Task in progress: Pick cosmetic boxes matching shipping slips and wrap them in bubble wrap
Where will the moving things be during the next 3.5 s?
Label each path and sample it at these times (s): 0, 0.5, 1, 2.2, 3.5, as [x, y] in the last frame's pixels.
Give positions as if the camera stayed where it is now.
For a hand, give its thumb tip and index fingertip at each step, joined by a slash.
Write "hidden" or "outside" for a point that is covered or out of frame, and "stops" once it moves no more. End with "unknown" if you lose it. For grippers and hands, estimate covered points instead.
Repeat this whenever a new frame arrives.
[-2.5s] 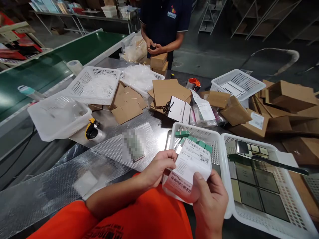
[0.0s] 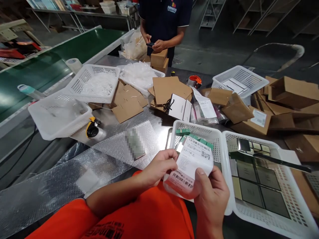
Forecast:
strip of white shipping slips: [190, 167] [183, 164] [174, 147] [162, 142] [168, 140]
left hand: [178, 168]/[175, 163] [175, 153]/[171, 150] [164, 113]/[159, 112] [141, 85]/[135, 84] [153, 84]/[149, 85]
right hand: [198, 168]/[198, 166] [205, 161]/[198, 157] [173, 173]/[174, 164] [171, 160]/[172, 148] [177, 165]/[180, 155]

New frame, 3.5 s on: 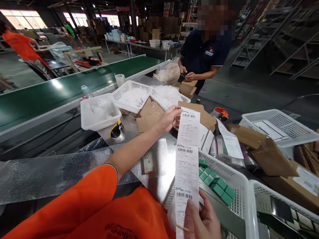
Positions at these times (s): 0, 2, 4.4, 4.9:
strip of white shipping slips: [187, 166] [191, 173] hidden hidden
right hand: [191, 197]/[194, 187] [192, 207]/[193, 203] unknown

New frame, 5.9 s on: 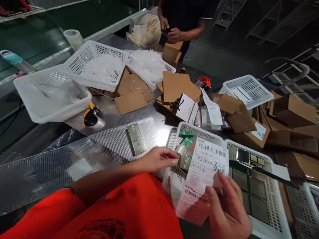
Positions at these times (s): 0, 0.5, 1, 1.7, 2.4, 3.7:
strip of white shipping slips: [202, 181] [208, 180] [206, 179] [205, 183] [203, 185] [176, 156]
left hand: [176, 161]/[178, 159] [208, 180]/[194, 177] [209, 177]/[195, 173] [206, 178]/[196, 174] [209, 179]/[200, 175] [168, 138]/[164, 134]

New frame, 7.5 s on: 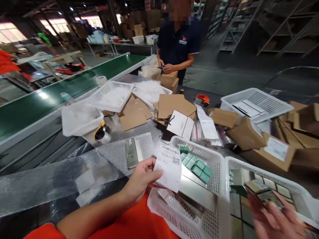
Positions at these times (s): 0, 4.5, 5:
strip of white shipping slips: [167, 167] [139, 165] [132, 171]
open white carton of small cosmetic boxes: [269, 185] hidden [135, 121]
left hand: [162, 169]/[163, 168] [134, 165]/[137, 164] [126, 179]/[131, 178]

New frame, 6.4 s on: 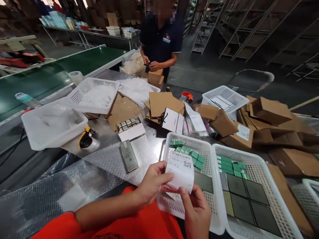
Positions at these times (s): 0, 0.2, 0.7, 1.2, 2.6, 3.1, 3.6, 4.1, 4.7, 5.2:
left hand: [178, 174]/[175, 171] [181, 178]/[178, 175] [177, 179]/[173, 178] [177, 178]/[174, 179] [178, 180]/[173, 179] stops

